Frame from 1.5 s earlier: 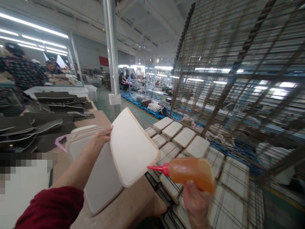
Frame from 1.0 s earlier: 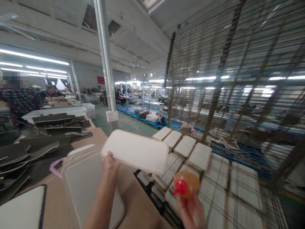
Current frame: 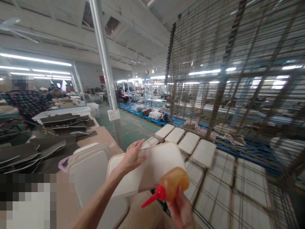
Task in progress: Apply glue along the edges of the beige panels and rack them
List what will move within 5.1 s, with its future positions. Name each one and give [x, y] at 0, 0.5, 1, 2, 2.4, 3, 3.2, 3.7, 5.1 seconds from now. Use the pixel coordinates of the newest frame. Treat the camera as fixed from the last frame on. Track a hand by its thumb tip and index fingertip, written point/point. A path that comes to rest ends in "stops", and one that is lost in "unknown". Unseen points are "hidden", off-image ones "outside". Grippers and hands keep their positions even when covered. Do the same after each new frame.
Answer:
amber glue bottle with red nozzle: [173, 184] [192, 191] [215, 156] [213, 161] [215, 166] [215, 171] [216, 172] [215, 173] [200, 172]
beige rounded panel: [147, 169] [140, 175] [131, 196] [122, 198] [120, 197] [118, 195] [116, 194] [115, 194] [127, 196]
left hand: [145, 158]/[145, 144] [146, 158]/[151, 149] [138, 175]/[151, 164] [133, 175]/[148, 166] [130, 174]/[146, 165] [129, 172]/[144, 164] [127, 171]/[142, 163] [125, 169]/[138, 156] [130, 171]/[137, 159]
right hand: [179, 185]/[174, 181] [198, 190]/[191, 184] [218, 159]/[221, 153] [216, 168]/[216, 148] [219, 174]/[215, 151] [220, 181]/[214, 151] [218, 181]/[214, 152] [213, 178]/[220, 157] [198, 177]/[212, 164]

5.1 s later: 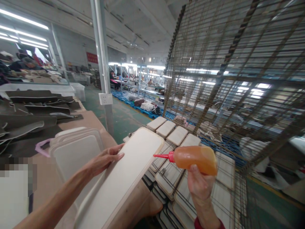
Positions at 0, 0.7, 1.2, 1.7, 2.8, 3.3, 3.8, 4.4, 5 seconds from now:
amber glue bottle with red nozzle: [193, 159] [190, 160] [188, 161] hidden [183, 168] [182, 170] [181, 172] [178, 144] [173, 161]
beige rounded panel: [122, 178] [122, 181] [123, 180] [125, 176] [129, 163] [130, 159] [129, 154] [135, 162] [136, 161]
left hand: [126, 156]/[132, 145] [127, 154]/[132, 145] [128, 151]/[132, 143] [130, 147]/[132, 140] [132, 139]/[135, 135] [133, 137]/[134, 134] [132, 134]/[132, 131] [137, 140]/[133, 134] [136, 145]/[139, 135]
right hand: [191, 163]/[204, 153] [188, 164]/[194, 156] [183, 166]/[190, 161] unknown

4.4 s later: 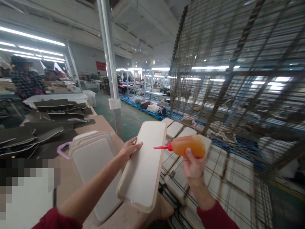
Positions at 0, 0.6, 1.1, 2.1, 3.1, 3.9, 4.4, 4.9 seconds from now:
amber glue bottle with red nozzle: [187, 146] [182, 164] [182, 146] [175, 146] [175, 161] [283, 218] outside outside
beige rounded panel: [144, 164] [146, 163] [143, 171] [134, 167] [137, 166] [175, 180] [213, 196] [223, 192]
left hand: [145, 142]/[141, 137] [145, 147]/[147, 137] [146, 152]/[151, 141] [134, 151]/[139, 141] [139, 151]/[145, 144] [171, 167]/[171, 160] [211, 185]/[212, 178] [223, 181]/[220, 176]
right hand: [188, 147]/[194, 142] [180, 168]/[191, 155] [179, 149]/[192, 140] [172, 149]/[185, 142] [172, 164]/[188, 154] [290, 224]/[288, 214] outside outside

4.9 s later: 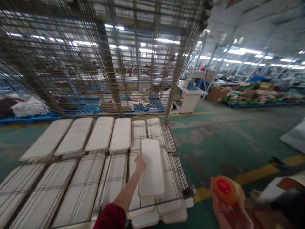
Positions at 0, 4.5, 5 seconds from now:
amber glue bottle with red nozzle: [228, 191] outside outside
beige rounded panel: [152, 167] [138, 140] [138, 140]
right hand: [234, 190]/[220, 181] outside outside

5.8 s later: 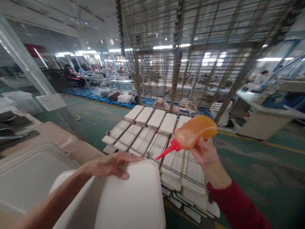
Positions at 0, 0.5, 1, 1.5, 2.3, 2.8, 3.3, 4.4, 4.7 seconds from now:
amber glue bottle with red nozzle: [194, 132] [175, 135] [166, 133] [164, 132] [170, 134] [171, 134] [169, 138] [169, 145] [170, 145]
beige rounded panel: [114, 200] [88, 215] [77, 210] [79, 204] [80, 207] [85, 198] [82, 202] [82, 193] [83, 191]
left hand: [128, 181]/[144, 162] [108, 194]/[136, 171] [96, 194]/[127, 172] [96, 189]/[128, 169] [98, 183]/[127, 165] [98, 177]/[124, 157] [96, 176]/[124, 157] [99, 162]/[120, 148] [99, 160]/[118, 146]
right hand: [197, 137]/[196, 125] [179, 141]/[178, 125] [169, 140]/[169, 129] [167, 138]/[166, 123] [171, 139]/[170, 119] [171, 139]/[174, 121] [169, 143]/[170, 125] [170, 152]/[168, 129] [171, 152]/[168, 130]

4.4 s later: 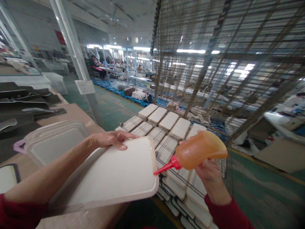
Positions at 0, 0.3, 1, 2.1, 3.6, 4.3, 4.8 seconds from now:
amber glue bottle with red nozzle: [199, 151] [200, 151] [204, 152] [194, 144] [189, 149] [189, 153] [188, 155]
beige rounded panel: [110, 173] [109, 171] [114, 170] [126, 167] [126, 168] [129, 160] hidden
left hand: [126, 149]/[142, 141] [125, 147]/[140, 139] [127, 141]/[137, 130] [132, 137]/[134, 125] [134, 130]/[135, 123] [132, 126]/[134, 120] unknown
right hand: [203, 157]/[197, 134] [202, 158]/[197, 135] [201, 156]/[209, 144] [194, 146]/[200, 141] [189, 154]/[193, 145] [189, 158]/[189, 144] [189, 162]/[186, 147]

